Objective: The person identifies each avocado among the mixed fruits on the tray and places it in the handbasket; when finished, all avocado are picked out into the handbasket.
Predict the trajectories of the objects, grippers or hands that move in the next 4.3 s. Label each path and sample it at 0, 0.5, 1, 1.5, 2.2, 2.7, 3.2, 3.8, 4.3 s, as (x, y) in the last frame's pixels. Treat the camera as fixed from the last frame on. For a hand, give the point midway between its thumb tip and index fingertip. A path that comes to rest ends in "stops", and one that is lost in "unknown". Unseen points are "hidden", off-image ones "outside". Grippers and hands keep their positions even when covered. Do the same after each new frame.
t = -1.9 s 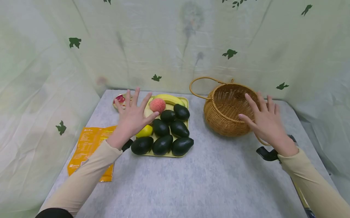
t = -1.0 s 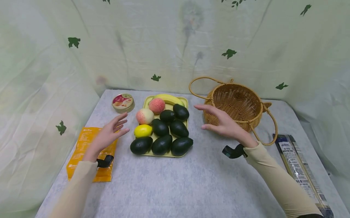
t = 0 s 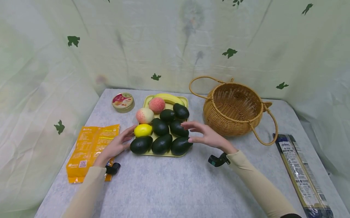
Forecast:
dark green avocado: (181, 146) (181, 146) (182, 146) (182, 147) (226, 90) (235, 87) (233, 96) (229, 116) hidden
right hand: (180, 133) (177, 142) (175, 145) (175, 144) (222, 85) (231, 82) (228, 94) (227, 95) (213, 97)

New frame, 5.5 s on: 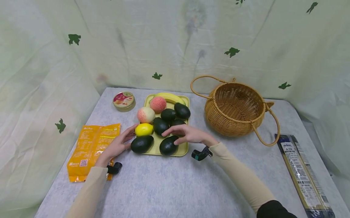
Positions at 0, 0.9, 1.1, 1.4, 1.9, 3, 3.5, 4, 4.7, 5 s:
dark green avocado: (169, 145) (168, 146) (167, 145) (174, 137) (199, 114) (241, 109) (240, 117) stops
right hand: (164, 139) (161, 147) (160, 146) (166, 136) (192, 111) (232, 106) (232, 107) (219, 101) (184, 107) (177, 114)

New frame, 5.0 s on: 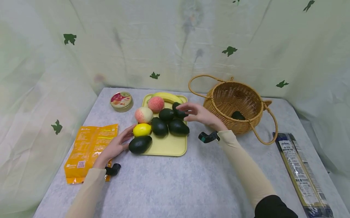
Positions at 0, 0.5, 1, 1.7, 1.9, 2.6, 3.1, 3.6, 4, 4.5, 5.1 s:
dark green avocado: (178, 127) (178, 127) (178, 128) (180, 127) (181, 123) (211, 97) (239, 95) (245, 97) (243, 99) (239, 111) (239, 111)
right hand: (175, 114) (175, 122) (172, 126) (173, 124) (176, 120) (208, 94) (234, 90) (237, 94) (235, 99) (234, 97) (199, 101)

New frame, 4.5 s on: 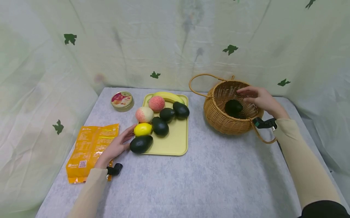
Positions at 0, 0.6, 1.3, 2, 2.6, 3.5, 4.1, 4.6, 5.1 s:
dark green avocado: (141, 144) (141, 144) (141, 144) (141, 144) (141, 144) (155, 139) (188, 112) (221, 92) (244, 91)
right hand: (235, 96) (199, 100) (148, 123) (133, 140) (133, 145) (144, 138) (179, 107) (216, 85) (239, 83)

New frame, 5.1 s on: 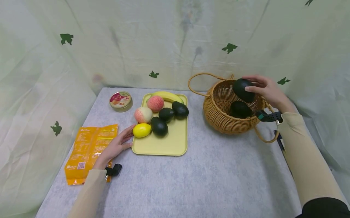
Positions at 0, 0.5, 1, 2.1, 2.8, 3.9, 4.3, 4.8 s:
dark green avocado: (244, 90) (236, 98) (226, 108) stops
dark green avocado: (159, 127) (159, 127) (159, 127) (159, 127) (158, 129) (189, 104) (211, 94) (233, 91)
right hand: (238, 82) (231, 91) (222, 92) (157, 116) (150, 130) (183, 100) (207, 89) (230, 86)

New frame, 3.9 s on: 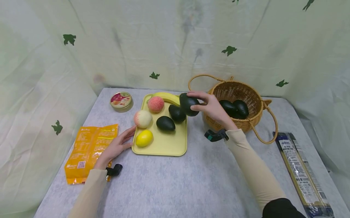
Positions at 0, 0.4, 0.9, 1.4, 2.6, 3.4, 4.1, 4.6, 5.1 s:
dark green avocado: (189, 104) (211, 95) (232, 93) (246, 90) (241, 109) stops
right hand: (183, 101) (207, 90) (230, 87) (242, 85) (223, 91) (181, 108) (158, 124) (157, 127) (162, 122)

